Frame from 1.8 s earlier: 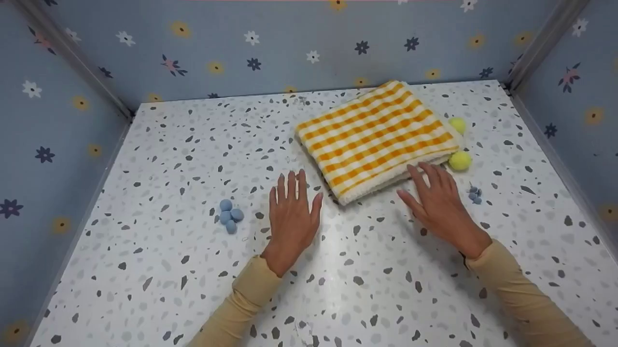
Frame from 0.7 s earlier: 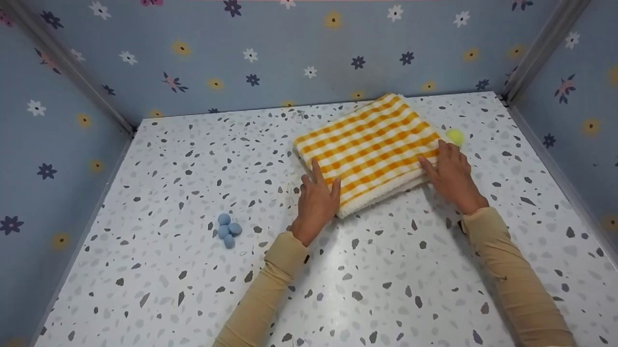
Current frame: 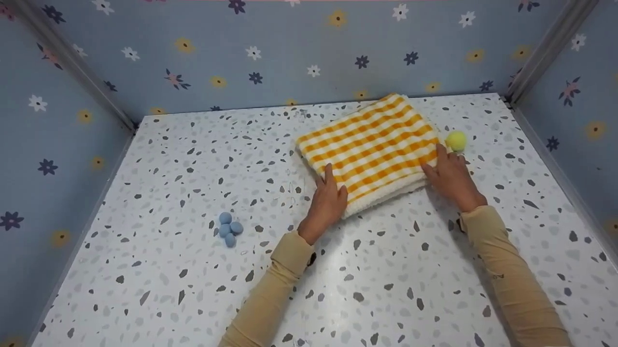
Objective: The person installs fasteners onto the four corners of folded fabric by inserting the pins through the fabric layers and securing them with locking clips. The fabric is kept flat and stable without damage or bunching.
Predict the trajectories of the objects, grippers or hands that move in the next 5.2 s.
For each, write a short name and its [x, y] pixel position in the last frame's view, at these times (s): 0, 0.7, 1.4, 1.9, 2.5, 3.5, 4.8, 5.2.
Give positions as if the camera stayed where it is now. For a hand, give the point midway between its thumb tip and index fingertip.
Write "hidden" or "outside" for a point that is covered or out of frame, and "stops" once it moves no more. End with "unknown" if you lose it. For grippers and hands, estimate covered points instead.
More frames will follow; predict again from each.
yellow checkered folded fabric: [372, 153] [371, 155] [365, 163] [355, 175] [349, 195] [346, 218] stops
left hand: [329, 169] [328, 167] [316, 172] [305, 183] [289, 200] [279, 223] [307, 209] [348, 207]
right hand: [422, 149] [420, 152] [414, 164] [407, 179] [395, 206] [386, 241] [417, 220] [443, 202]

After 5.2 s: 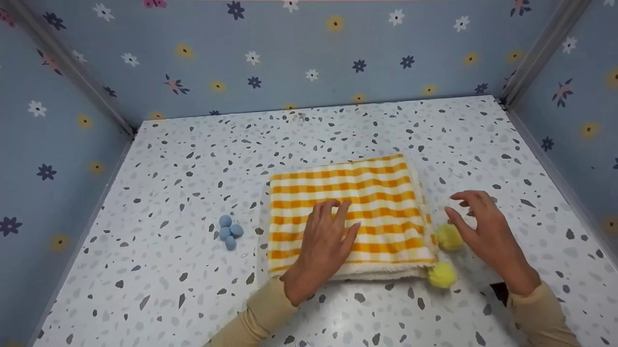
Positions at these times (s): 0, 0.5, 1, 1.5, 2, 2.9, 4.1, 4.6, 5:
left hand: [348, 208] [388, 219] [414, 254] [399, 249] [404, 254] [406, 251] [377, 218] [367, 212] [364, 208]
right hand: [442, 202] [458, 200] [463, 210] [463, 216] [464, 221] [461, 223] [439, 208] [418, 205] [405, 209]

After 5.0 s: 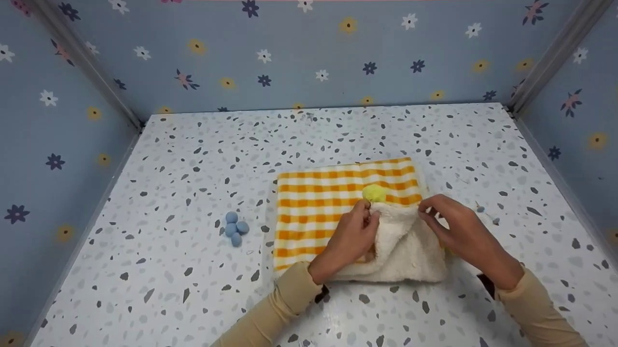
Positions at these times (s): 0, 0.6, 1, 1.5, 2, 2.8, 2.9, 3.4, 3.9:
left hand: [372, 210] [372, 206] [379, 208] [385, 212] [388, 212] [331, 206] [322, 204] [283, 200] [251, 218]
right hand: [413, 212] [393, 224] [387, 229] [387, 225] [389, 215] [396, 227] stops

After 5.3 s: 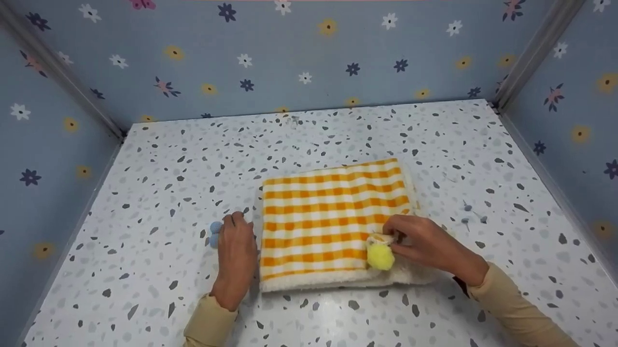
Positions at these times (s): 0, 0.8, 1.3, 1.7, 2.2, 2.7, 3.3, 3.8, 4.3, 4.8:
round blue locking clip: hidden [293, 212] [323, 214] [342, 219] [360, 228] [364, 230] [359, 229] [364, 229] [368, 230] hidden
left hand: [242, 217] [292, 204] [324, 206] [343, 211] [362, 221] [367, 224] [363, 222] [367, 223] [367, 223] [359, 232]

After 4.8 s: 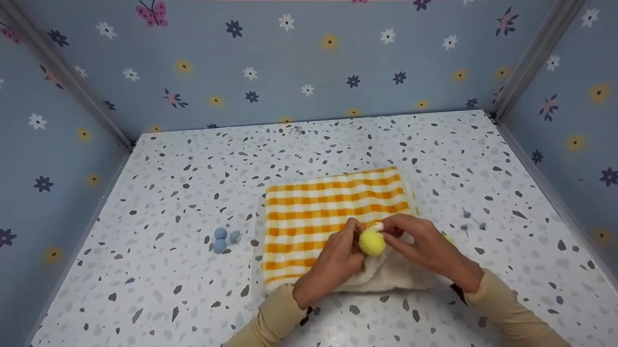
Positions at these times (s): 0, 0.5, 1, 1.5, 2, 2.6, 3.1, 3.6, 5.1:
left hand: [359, 237] [347, 221] [332, 207] [320, 200] [312, 200] [304, 220] [306, 214] [312, 212] [373, 270]
right hand: [375, 232] [365, 214] [345, 197] [329, 187] [318, 180] [310, 184] [315, 186] [334, 192] [421, 217]

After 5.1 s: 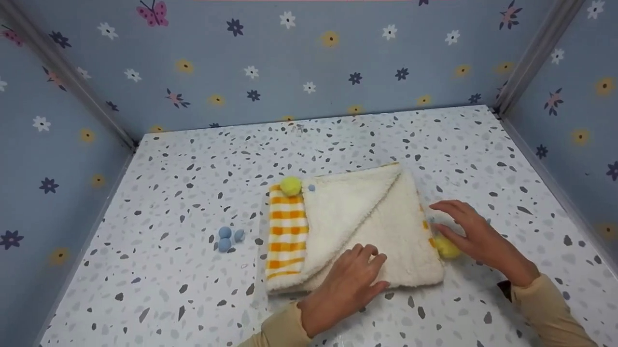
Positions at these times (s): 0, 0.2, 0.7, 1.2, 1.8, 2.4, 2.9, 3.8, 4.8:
small blue fastener pin: hidden hidden [467, 221] [470, 227] hidden hidden hidden [422, 205] [397, 228]
left hand: [378, 268] [384, 271] [385, 267] [385, 267] [389, 257] [390, 242] [390, 226] [376, 222] [375, 219]
right hand: [425, 214] [436, 212] [456, 218] [458, 225] [461, 223] [456, 217] [445, 204] [412, 205] [388, 228]

